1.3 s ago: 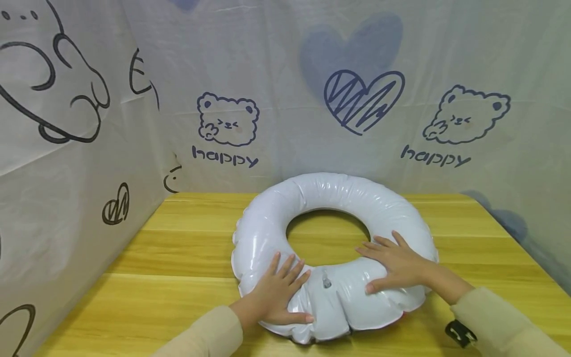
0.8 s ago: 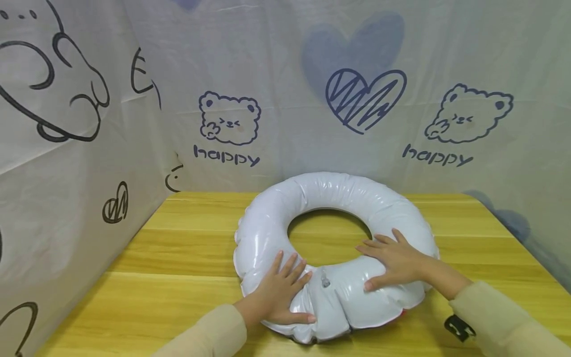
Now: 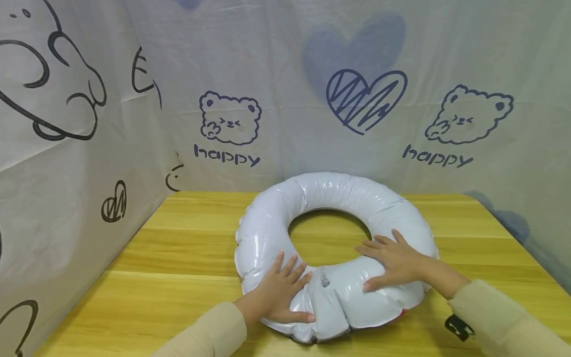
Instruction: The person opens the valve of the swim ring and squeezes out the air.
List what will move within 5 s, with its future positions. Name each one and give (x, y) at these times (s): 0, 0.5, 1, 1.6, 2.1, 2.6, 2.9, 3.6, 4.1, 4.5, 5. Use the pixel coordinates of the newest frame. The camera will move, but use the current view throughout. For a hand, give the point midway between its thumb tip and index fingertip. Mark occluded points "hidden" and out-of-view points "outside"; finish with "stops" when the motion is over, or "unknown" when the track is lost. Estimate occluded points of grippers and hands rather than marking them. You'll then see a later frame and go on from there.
right hand: (355, 261) (356, 264) (356, 267) (356, 273) (355, 275) (354, 277) (354, 278) (355, 275) (344, 268) (330, 276) (326, 280)

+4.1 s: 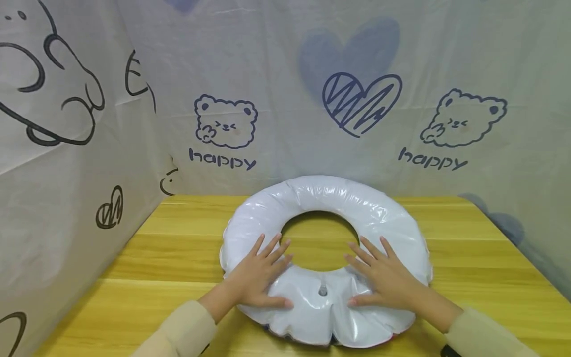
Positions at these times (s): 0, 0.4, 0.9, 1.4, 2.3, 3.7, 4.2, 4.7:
left hand: (292, 272) (304, 279) (307, 284) unknown
right hand: (340, 272) (326, 281) (323, 284) (320, 286) (318, 293) unknown

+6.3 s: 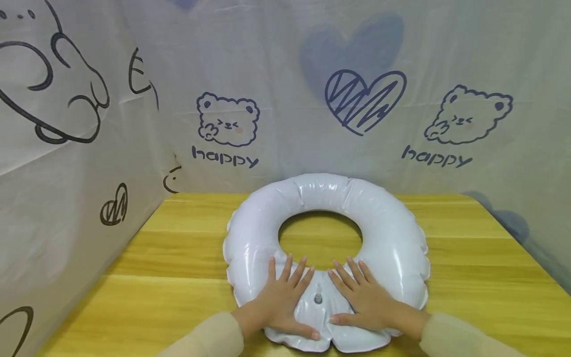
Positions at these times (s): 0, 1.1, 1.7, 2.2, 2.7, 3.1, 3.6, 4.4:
left hand: (312, 293) (313, 300) (313, 296) (309, 278) (302, 283) (300, 289) unknown
right hand: (326, 287) (324, 292) (324, 290) (326, 285) (319, 287) (313, 290) stops

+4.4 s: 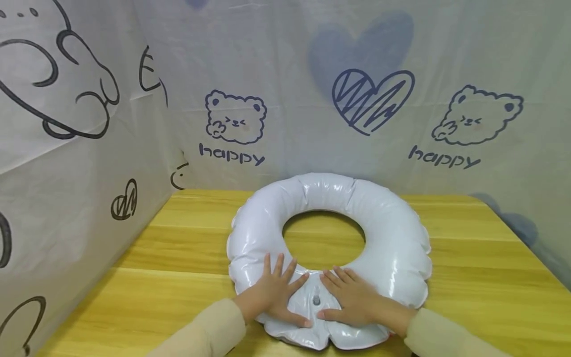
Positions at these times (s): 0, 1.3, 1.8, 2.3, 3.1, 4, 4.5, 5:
white inflatable swim ring: (329, 259) (338, 262) (340, 263) (339, 262) (341, 264) stops
left hand: (306, 292) (330, 295) (349, 304) (363, 308) (319, 282) (315, 291) (324, 295) (328, 296)
right hand: (316, 288) (373, 268) (387, 256) (394, 246) (372, 240) (329, 293) (337, 292) (338, 293)

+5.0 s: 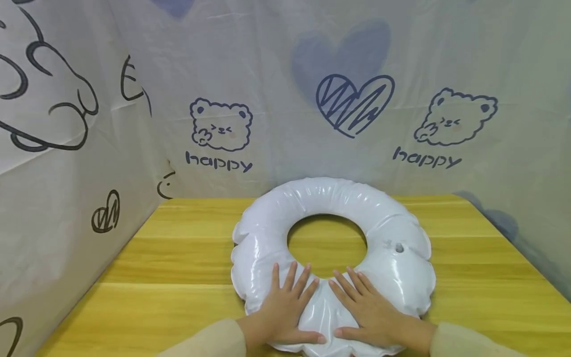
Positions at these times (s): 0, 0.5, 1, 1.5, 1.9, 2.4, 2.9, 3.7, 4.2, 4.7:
right hand: (328, 297) (327, 298) (326, 297) (325, 299) (325, 300) (326, 299) (326, 297) (332, 298) (341, 291) (349, 282)

